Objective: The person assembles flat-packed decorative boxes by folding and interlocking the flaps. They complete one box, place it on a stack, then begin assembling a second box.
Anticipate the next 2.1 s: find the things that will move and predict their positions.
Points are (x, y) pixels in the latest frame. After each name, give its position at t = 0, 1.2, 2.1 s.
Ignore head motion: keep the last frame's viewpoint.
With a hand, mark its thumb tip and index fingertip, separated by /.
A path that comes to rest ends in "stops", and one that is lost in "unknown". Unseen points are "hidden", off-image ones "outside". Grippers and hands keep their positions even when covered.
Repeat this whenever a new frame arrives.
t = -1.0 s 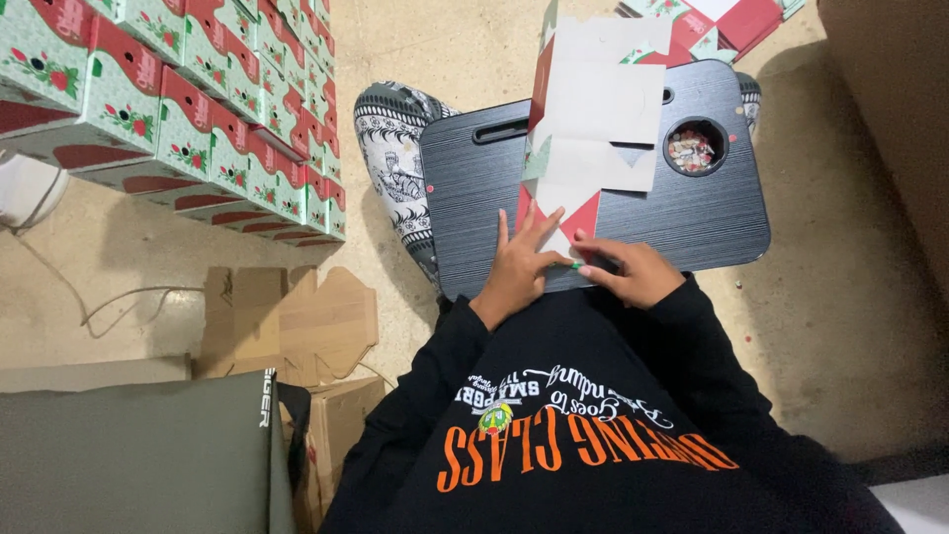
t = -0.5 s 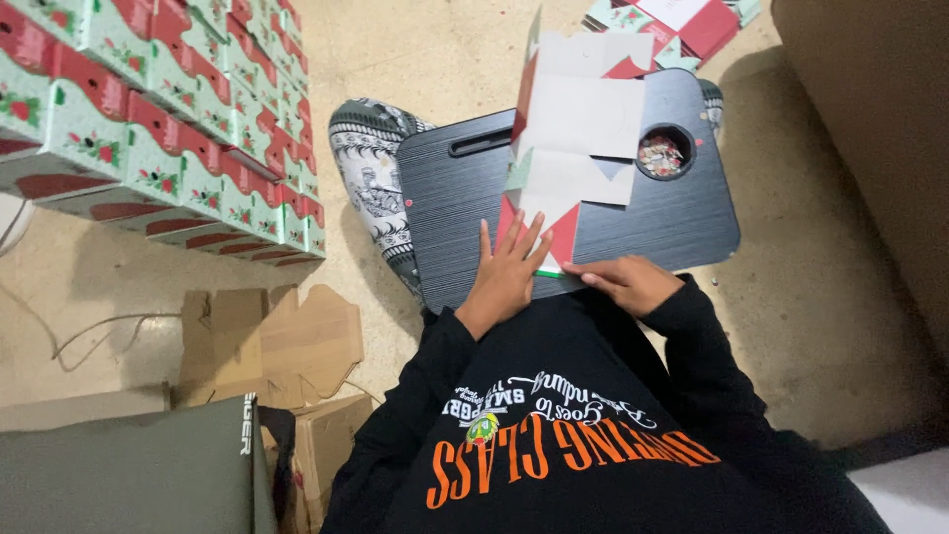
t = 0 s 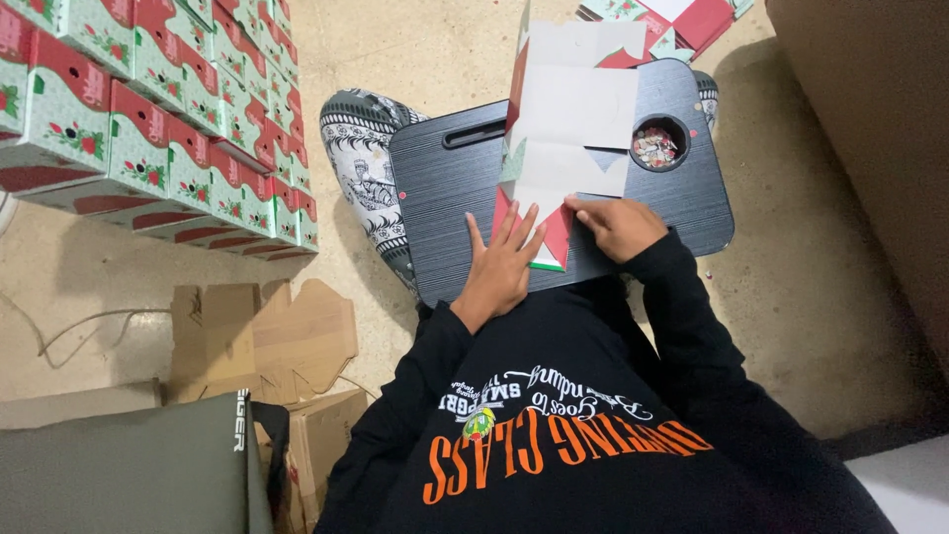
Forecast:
red, green and white unfolded gift box: (564, 136) (587, 178) (580, 184)
left hand: (523, 260)/(549, 226) (527, 255)/(528, 214) (540, 264)/(565, 240)
right hand: (575, 211)/(564, 201) (561, 263)/(552, 241) (551, 272)/(547, 236)

